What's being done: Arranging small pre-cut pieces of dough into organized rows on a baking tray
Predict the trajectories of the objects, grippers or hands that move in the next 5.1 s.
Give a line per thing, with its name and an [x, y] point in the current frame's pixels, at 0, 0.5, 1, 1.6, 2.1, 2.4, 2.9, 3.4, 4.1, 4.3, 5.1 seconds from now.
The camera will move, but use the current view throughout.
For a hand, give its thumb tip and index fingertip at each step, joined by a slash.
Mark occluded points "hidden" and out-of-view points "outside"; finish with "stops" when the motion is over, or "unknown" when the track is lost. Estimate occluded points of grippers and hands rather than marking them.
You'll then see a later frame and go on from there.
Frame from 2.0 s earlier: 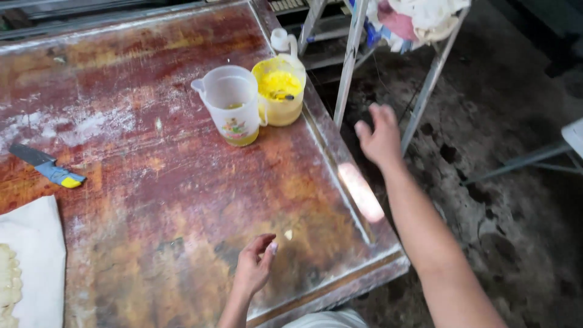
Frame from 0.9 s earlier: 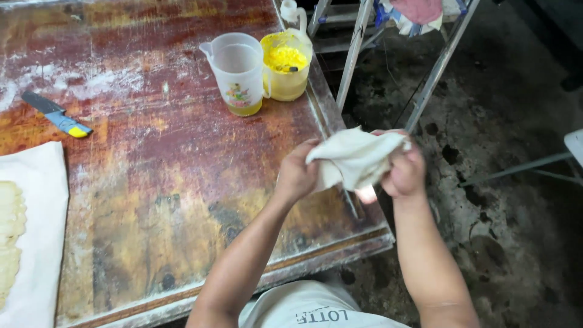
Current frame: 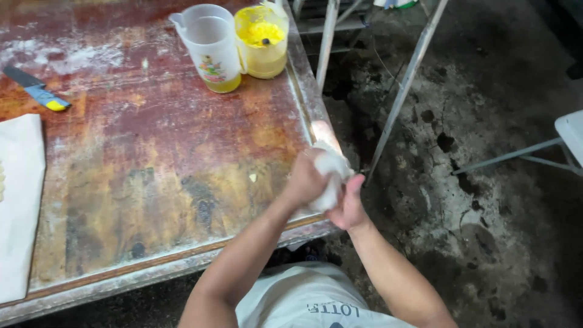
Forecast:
white wiping cloth: [330, 175] [321, 176] [284, 177] [279, 182] [284, 158] [296, 159] [295, 161] [269, 147] outside outside hidden
left hand: [328, 163]/[325, 165] [326, 174]/[320, 174] [296, 171]/[285, 169] [286, 159]/[285, 165] [278, 187]/[292, 179] [266, 179]/[280, 158] [280, 231]/[283, 184] [273, 143]/[282, 142] [335, 123]/[334, 125] [319, 129]/[317, 128] [140, 306]/[149, 298]
right hand: [364, 179]/[306, 161] [316, 186]/[305, 191] [304, 160]/[271, 154] [295, 137]/[295, 132] [276, 160]/[287, 141] [299, 153]/[307, 145] [292, 146]/[299, 145] [280, 153]/[285, 134] outside outside [165, 304]/[151, 296]

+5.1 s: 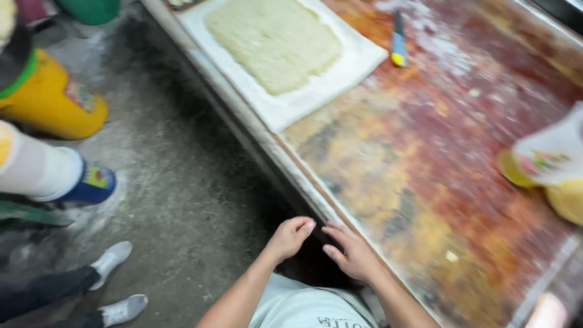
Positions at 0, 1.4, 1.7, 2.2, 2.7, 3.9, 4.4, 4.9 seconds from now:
oblong dough piece: hidden hidden [212, 26] outside outside outside stops
oblong dough piece: hidden hidden hidden hidden hidden [226, 35] [208, 6] outside
left hand: [313, 226]/[316, 227] [192, 18]/[196, 15] [206, 24]/[209, 25] outside outside [211, 14]/[215, 15] outside outside
right hand: [327, 248]/[324, 231] [199, 29]/[205, 26] [207, 31]/[210, 27] outside outside [216, 27]/[220, 24] outside outside

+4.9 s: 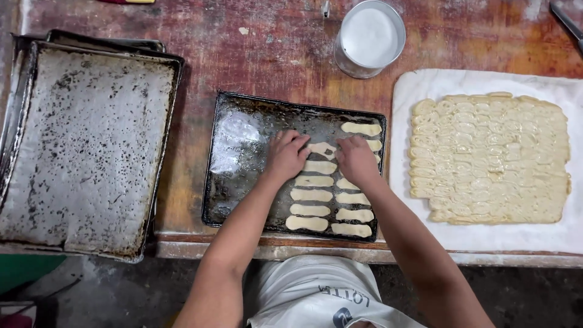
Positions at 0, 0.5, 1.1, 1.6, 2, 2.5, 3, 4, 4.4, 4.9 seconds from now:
oblong dough piece: hidden hidden hidden [421, 196] [409, 206] [316, 139] stops
oblong dough piece: hidden hidden hidden hidden hidden [418, 183] [418, 183] [364, 166] [317, 122] [314, 127]
left hand: [309, 152]/[308, 139] [309, 154]/[311, 150] [324, 179]/[317, 151] [396, 201]/[392, 195] [405, 205]/[401, 203] [310, 139]/[312, 133] [317, 163]/[312, 136] [363, 173]/[359, 162] [311, 122]/[311, 118] [318, 146]/[312, 121]
right hand: [338, 154]/[336, 144] [320, 156]/[320, 149] [314, 180]/[323, 153] [419, 201]/[420, 192] [413, 208]/[412, 205] [320, 139]/[320, 135] [311, 162]/[321, 137] [371, 176]/[371, 164] [323, 123]/[322, 119] [313, 146]/[321, 120]

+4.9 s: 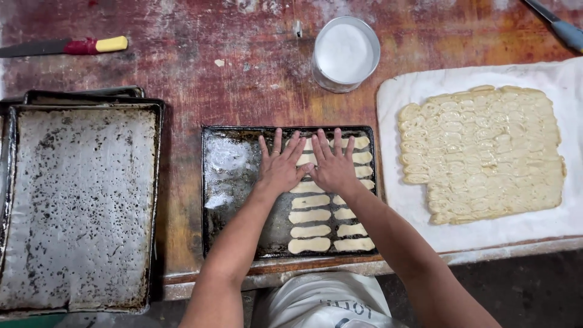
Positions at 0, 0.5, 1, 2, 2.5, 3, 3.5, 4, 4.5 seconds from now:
oblong dough piece: [415, 179] [417, 174] [389, 181] [264, 135] [262, 140] stops
oblong dough piece: hidden hidden hidden [408, 166] [408, 166] [408, 166] [421, 166] [393, 186] [266, 157]
left hand: [314, 164]/[305, 138] [358, 175]/[359, 162] [278, 174]/[268, 164] [255, 140]/[256, 127] [257, 143]/[256, 138] [266, 161]/[256, 137] [401, 177]/[401, 167] [386, 188]/[384, 182] [259, 158]/[257, 152]
right hand: [309, 163]/[314, 136] [414, 181]/[415, 175] [385, 190]/[388, 178] [269, 143]/[269, 129] [267, 142]/[267, 138] [262, 163]/[264, 135] [417, 173]/[418, 166] [393, 188]/[391, 181] [273, 156]/[272, 148]

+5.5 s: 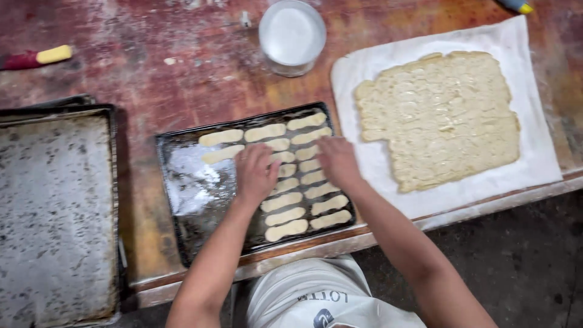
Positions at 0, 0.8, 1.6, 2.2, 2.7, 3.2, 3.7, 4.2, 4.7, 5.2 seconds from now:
oblong dough piece: [374, 136] [292, 167] [224, 174] stops
oblong dough piece: hidden [369, 128] [369, 128] [367, 129] [337, 167] [237, 185] [232, 190] [227, 190] stops
oblong dough piece: hidden hidden hidden hidden [366, 125] [366, 125] [366, 125] [366, 125] [365, 130] [321, 177]
left hand: [282, 162]/[273, 153] [291, 173]/[286, 165] [227, 195]/[218, 171] [363, 138]/[365, 128] [328, 168]/[327, 165] [227, 193]/[224, 181] [234, 206]/[227, 184] [265, 193]/[254, 172] [363, 139]/[359, 139] [316, 182]/[314, 174]
right hand: [316, 155]/[313, 141] [298, 174]/[294, 160] [224, 195]/[229, 168] [370, 137]/[369, 129] [340, 176]/[335, 163] [245, 189]/[243, 177] [236, 207]/[233, 183] [291, 186]/[291, 164] [367, 139]/[365, 137] [324, 185]/[321, 170]

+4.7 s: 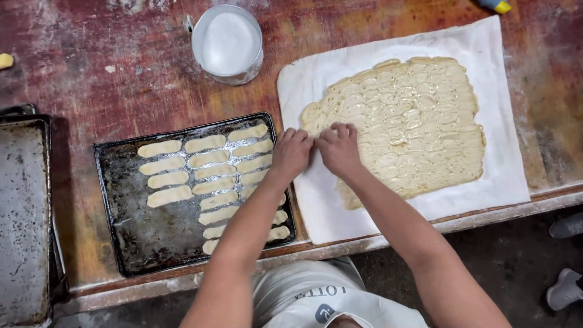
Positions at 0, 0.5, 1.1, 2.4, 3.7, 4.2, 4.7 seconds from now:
oblong dough piece: [314, 138] [254, 189] [172, 216] [177, 210] [172, 211] stops
oblong dough piece: hidden [311, 128] [311, 128] [311, 128] [316, 123] [309, 150] [311, 179]
left hand: [312, 147]/[310, 147] [251, 194]/[250, 185] [159, 227]/[159, 215] [171, 215]/[171, 213] [315, 123]/[309, 113] [292, 168]/[287, 157] [308, 185]/[307, 184]
right hand: [318, 147]/[317, 145] [259, 197]/[258, 181] [190, 220]/[186, 205] [183, 212]/[187, 209] [323, 148]/[323, 138] [342, 153]/[343, 142] [324, 158]/[321, 153]

